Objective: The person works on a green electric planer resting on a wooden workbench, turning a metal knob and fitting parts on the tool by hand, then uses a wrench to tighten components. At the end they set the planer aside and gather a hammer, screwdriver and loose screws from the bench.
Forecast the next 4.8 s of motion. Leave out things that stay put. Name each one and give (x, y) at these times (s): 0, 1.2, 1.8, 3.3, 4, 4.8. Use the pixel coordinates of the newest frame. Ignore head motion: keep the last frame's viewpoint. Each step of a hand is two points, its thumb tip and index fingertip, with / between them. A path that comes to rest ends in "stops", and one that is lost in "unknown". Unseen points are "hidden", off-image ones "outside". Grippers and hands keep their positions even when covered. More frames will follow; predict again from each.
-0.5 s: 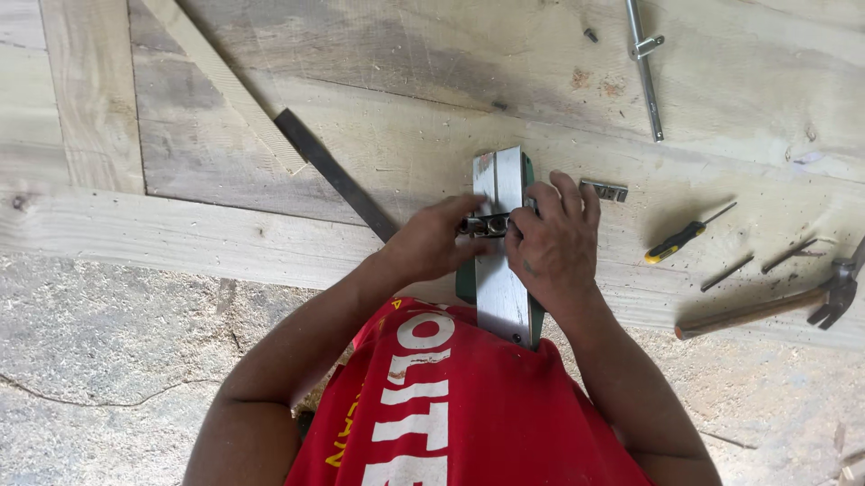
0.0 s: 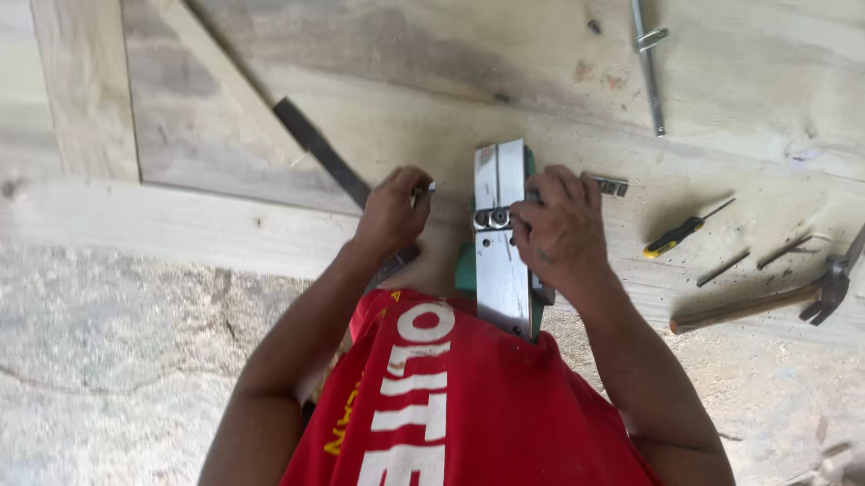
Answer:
small chrome socket: (428, 188) (414, 174) stops
left hand: (431, 195)/(433, 181) (483, 221)/(481, 213) (482, 218)/(482, 212) (484, 222)/(484, 212) (484, 222)/(486, 212) (476, 219)/(477, 215)
right hand: (516, 223)/(515, 215) (516, 217)/(522, 209) (518, 219)/(523, 212) (519, 219)/(522, 213) (520, 214)/(526, 210) (559, 213)/(565, 179)

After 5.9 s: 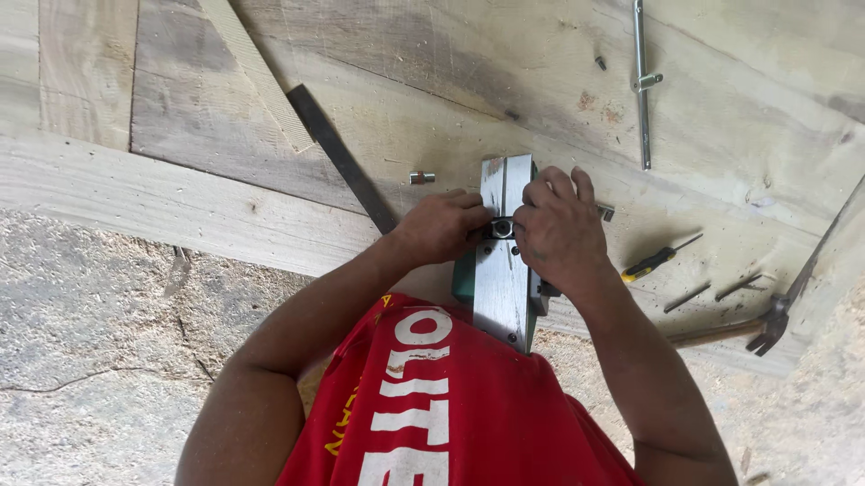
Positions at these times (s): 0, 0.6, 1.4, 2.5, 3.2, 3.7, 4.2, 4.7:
green electric planer: (504, 252) (504, 251) (489, 247) (596, 181) stops
wooden-handled claw hammer: (730, 331) (730, 331) (730, 331) (730, 331) (730, 331) (734, 332) (732, 305) (736, 317)
black and yellow screwdriver: (658, 258) (658, 258) (658, 258) (658, 258) (658, 258) (658, 258) (683, 270) (666, 243)
short dark metal rod: (687, 297) (687, 297) (687, 297) (687, 297) (687, 297) (687, 297) (686, 272) (674, 246)
small dark bolt: hidden hidden hidden hidden (634, 216) (651, 212) (666, 208) (666, 208)
left hand: (483, 235)/(488, 219) (477, 227)/(480, 216) (444, 237)/(441, 229) (498, 119)/(493, 111) (629, 215)/(622, 206) (618, 219)/(633, 165) (663, 271)/(667, 254) (661, 254)/(642, 254)
right hand: (518, 226)/(521, 225) (513, 225)/(518, 224) (496, 230)/(534, 213) (576, 208)/(617, 187) (624, 196)/(661, 172) (649, 280)/(713, 281) (673, 257)/(708, 248) (701, 268)/(763, 268)

